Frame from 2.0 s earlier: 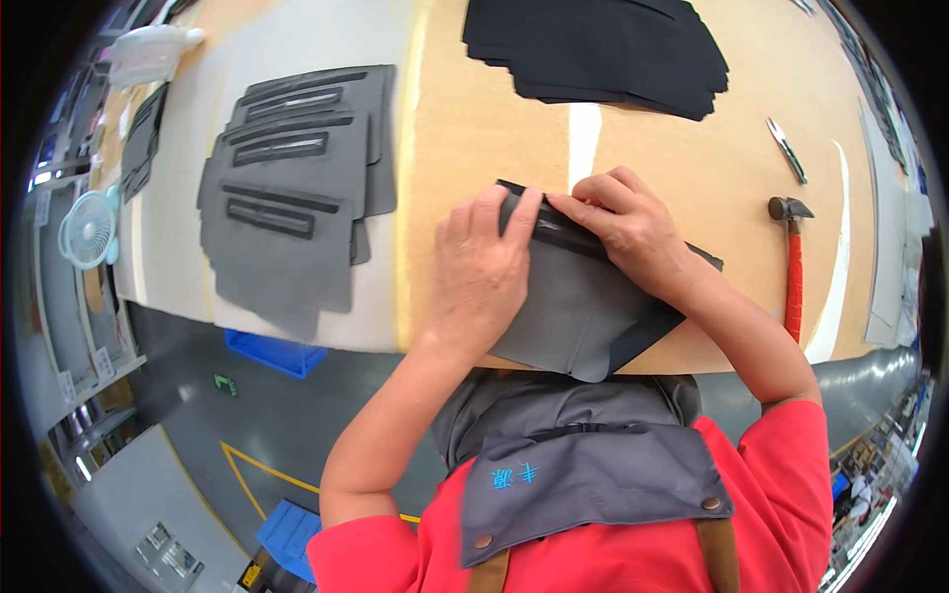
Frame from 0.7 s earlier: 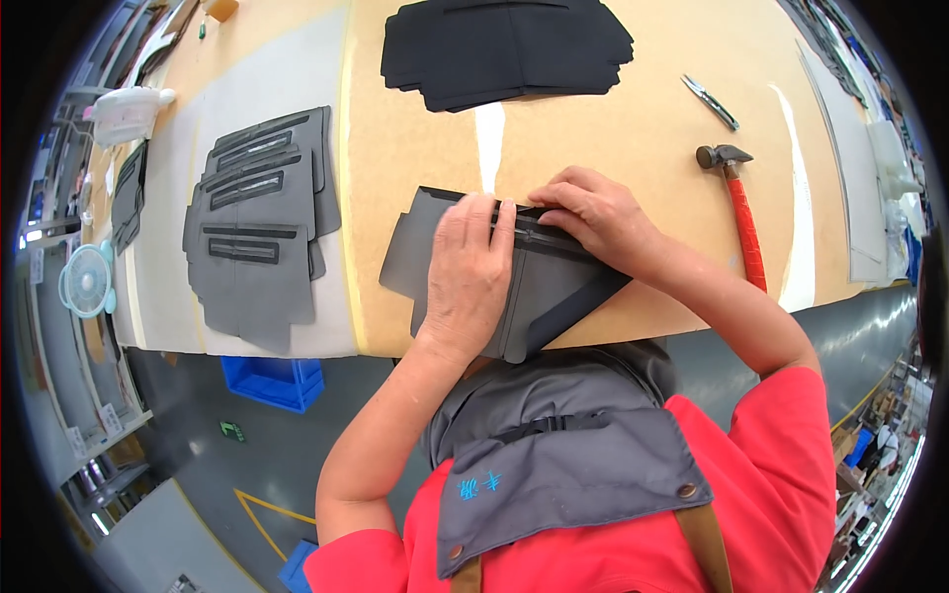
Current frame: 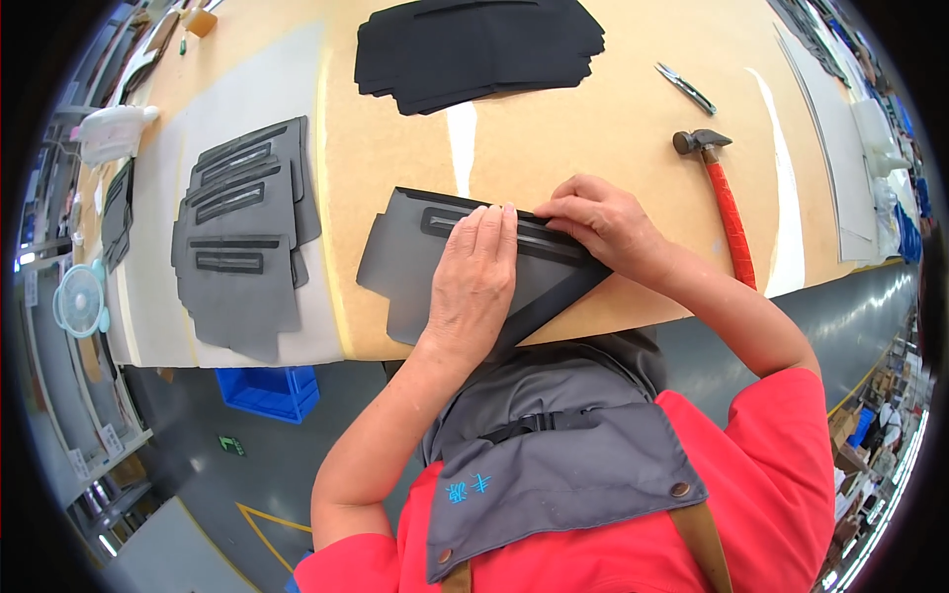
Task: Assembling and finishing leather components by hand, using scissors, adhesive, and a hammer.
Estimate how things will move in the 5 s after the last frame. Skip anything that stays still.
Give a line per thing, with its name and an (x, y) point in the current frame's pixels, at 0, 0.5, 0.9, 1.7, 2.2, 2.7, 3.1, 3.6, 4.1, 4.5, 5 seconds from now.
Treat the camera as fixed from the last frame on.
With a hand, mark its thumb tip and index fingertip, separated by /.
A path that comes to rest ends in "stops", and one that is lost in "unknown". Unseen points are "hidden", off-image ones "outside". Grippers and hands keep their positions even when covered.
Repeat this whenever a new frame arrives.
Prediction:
grey leather panel with slot: (482, 270) (483, 274) (481, 278) (480, 282) (507, 274) (511, 268) (518, 273) (516, 265) (514, 275) stops
metal thread snips: (688, 89) (688, 89) (688, 89) (688, 89) (688, 89) (679, 77) (513, 164) (518, 186) (515, 247) (505, 258) (510, 182)
left hand: (497, 255)/(515, 205) (500, 259)/(526, 212) (523, 264)/(552, 219) (540, 272)/(587, 229) (479, 225)/(465, 216) (455, 233)/(457, 230) (473, 236)/(475, 229) (445, 250)/(458, 256) (451, 248)/(461, 252) (458, 254)/(469, 254) (456, 254)/(461, 254)
right hand: (563, 227)/(539, 204) (585, 241)/(554, 225) (605, 245)/(576, 226) (633, 248)/(611, 237) (540, 273)/(555, 256) (671, 80)/(677, 66) (518, 170)/(503, 179) (507, 208)/(505, 212) (535, 270)/(515, 229) (528, 276)/(509, 242) (493, 211)/(490, 199)

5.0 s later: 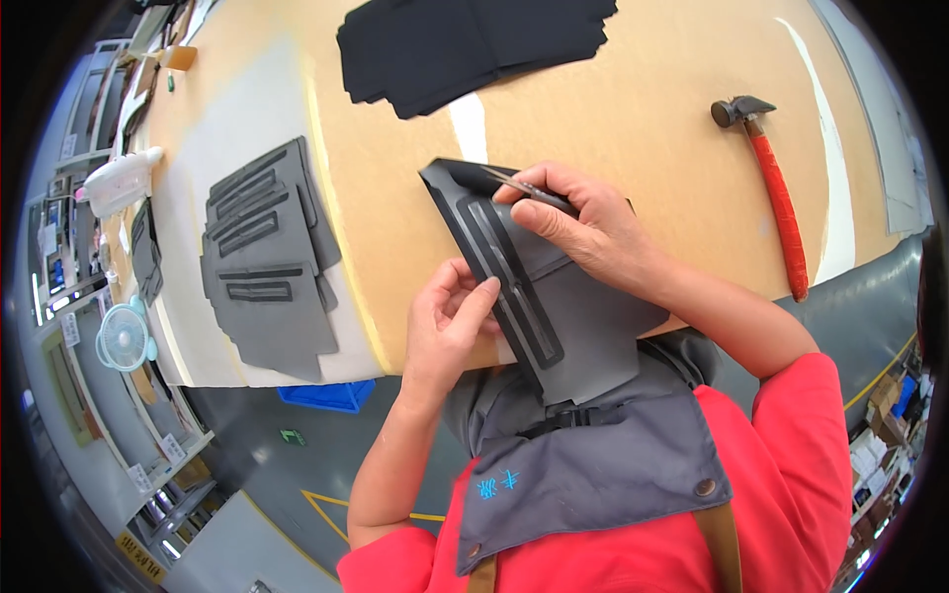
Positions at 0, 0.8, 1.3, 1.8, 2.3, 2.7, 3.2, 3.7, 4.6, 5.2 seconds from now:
grey leather panel with slot: (552, 282) (561, 261) (558, 234) (555, 234) (555, 233) (558, 257) (522, 221) (550, 220) (559, 221) (559, 221)
metal thread snips: (529, 190) (537, 166) (516, 260) (510, 257) (511, 256) (496, 235) (438, 107) (502, 275) stops
left hand: (482, 266)/(489, 262) (462, 256)/(476, 242) (470, 255)/(480, 241) (475, 259)/(483, 247) (477, 258)/(484, 245) (460, 256)/(471, 248) (430, 256)/(457, 261) (442, 268)/(487, 260) (458, 283)/(494, 257) (461, 286)/(493, 260)
right hand: (514, 222)/(511, 204) (530, 186)/(525, 185) (541, 259)/(527, 268) (535, 255)/(515, 267) (535, 253)/(520, 272) (507, 254)/(502, 228) (461, 127)/(457, 121) (532, 279)/(531, 293) (528, 285)/(536, 304) (528, 288)/(536, 304)

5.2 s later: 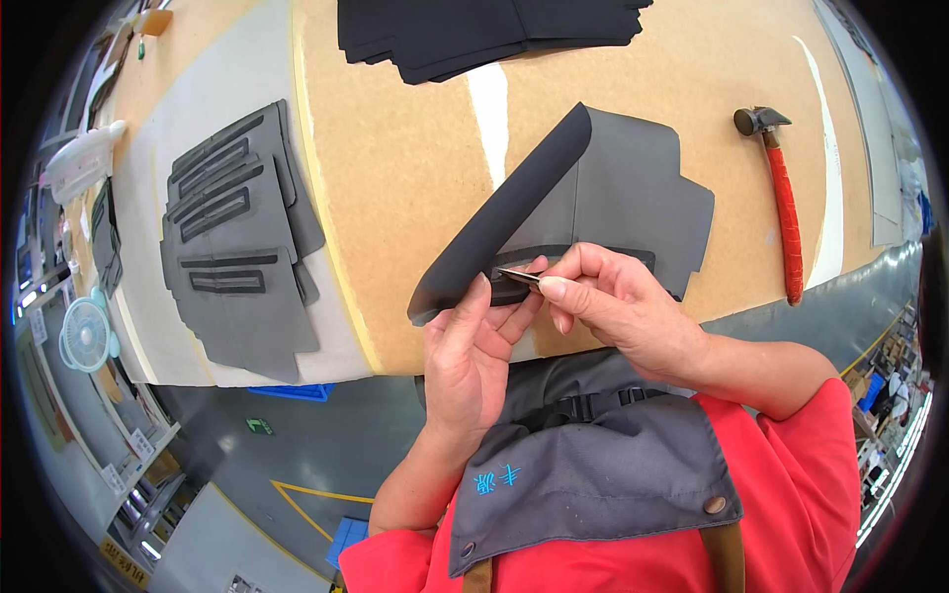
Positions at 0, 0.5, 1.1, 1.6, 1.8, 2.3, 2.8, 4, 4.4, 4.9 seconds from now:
grey leather panel with slot: (578, 211) (577, 213) (597, 261) (561, 289) (558, 283) (550, 290) (551, 299) hidden (545, 297) (557, 278)
metal thread snips: (528, 277) (531, 280) (618, 325) (567, 181) (576, 181) (578, 211) (562, 249) (562, 251) (588, 238) (543, 218)
left hand: (471, 277)/(505, 249) (475, 282)/(515, 257) (559, 76)/(518, 46) (510, 281)/(458, 231) (515, 262)/(497, 231) (511, 260)/(499, 238) (524, 271)/(514, 247) unknown
right hand: (549, 283)/(552, 299) (554, 288)/(557, 300) (617, 317)/(598, 313) (560, 227)/(575, 203) (556, 220)/(571, 213) (592, 227)/(572, 192) (576, 250)/(573, 246) (577, 250)/(572, 252) (593, 242)/(578, 242) (568, 224)/(546, 216)

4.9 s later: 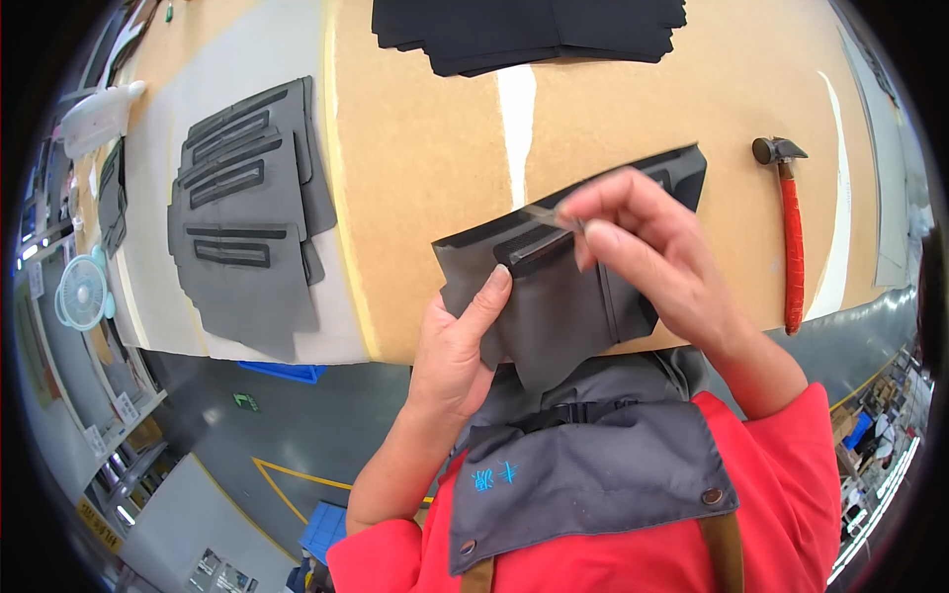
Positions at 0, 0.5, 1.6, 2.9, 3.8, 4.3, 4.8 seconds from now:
grey leather panel with slot: (566, 282) (581, 259) (585, 266) (545, 292) (546, 304) (544, 305) (550, 293)
metal thread snips: (560, 221) (575, 274) (571, 276) (741, 157) stops
left hand: (501, 270)/(511, 247) (514, 274)/(523, 258) (524, 286)/(535, 270) (486, 253)/(472, 240) (468, 243)/(462, 240) (465, 242)/(456, 240) (465, 235)/(452, 229)
right hand: (585, 229)/(563, 219) (600, 277)/(588, 283) (593, 280)/(594, 286) (512, 239)/(515, 239) (532, 265)/(533, 252) (532, 267)/(528, 252) (584, 338)/(599, 312)

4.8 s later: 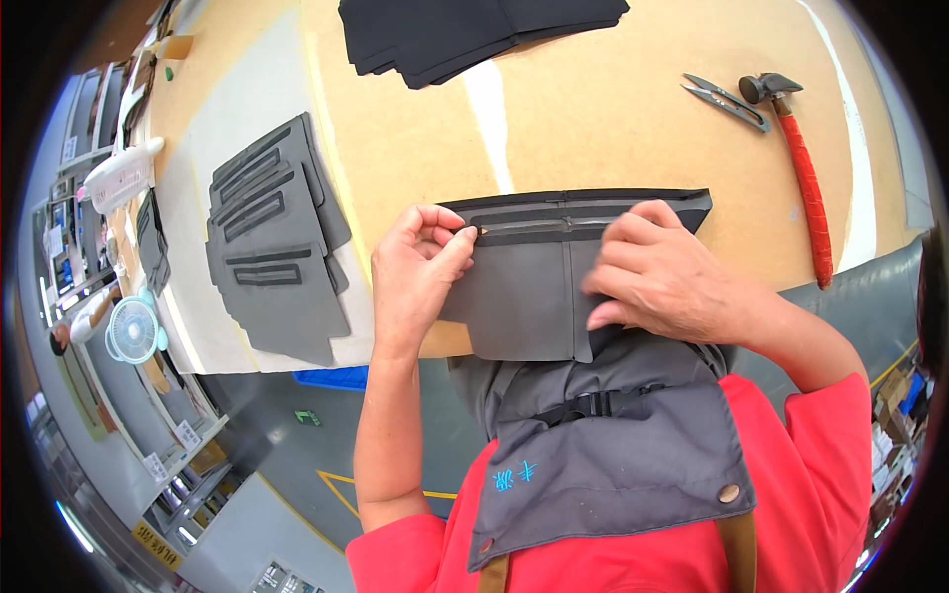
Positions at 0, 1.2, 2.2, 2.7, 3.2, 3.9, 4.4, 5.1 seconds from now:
grey leather panel with slot: (556, 274) (571, 256) (594, 234) (584, 243) (555, 259) (538, 276) (548, 261) (553, 269)
left hand: (469, 230)/(458, 227) (594, 197)/(590, 180) (604, 236)/(603, 214) (600, 253)/(603, 238) (601, 254)/(604, 240) (491, 259)/(488, 226) (453, 232)/(429, 207) (480, 229)/(474, 227)
right hand: (596, 315)/(607, 286) (633, 200)/(643, 184) (641, 177)/(650, 177) (645, 173)/(659, 173) (595, 159)/(585, 122) (544, 227)/(539, 200) (525, 228)/(529, 212) (539, 230)/(507, 216)

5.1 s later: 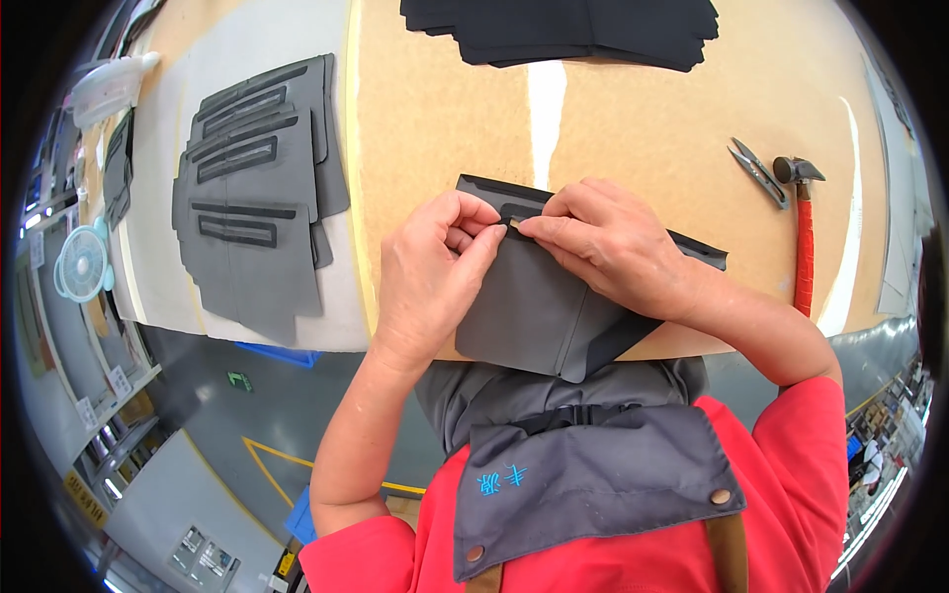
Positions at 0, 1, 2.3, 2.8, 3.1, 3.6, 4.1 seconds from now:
left hand: (493, 231)/(485, 226) (496, 221)/(481, 218) (494, 272)/(528, 235) (512, 283)/(542, 245) (514, 286)/(544, 247) (529, 303)/(567, 263) (539, 312)/(574, 269)
right hand: (553, 246)/(527, 224) (562, 253)/(522, 223) (601, 267)/(566, 246) (605, 274)/(581, 255) (606, 273)/(598, 259) (617, 295)/(593, 269) (624, 305)/(603, 276)

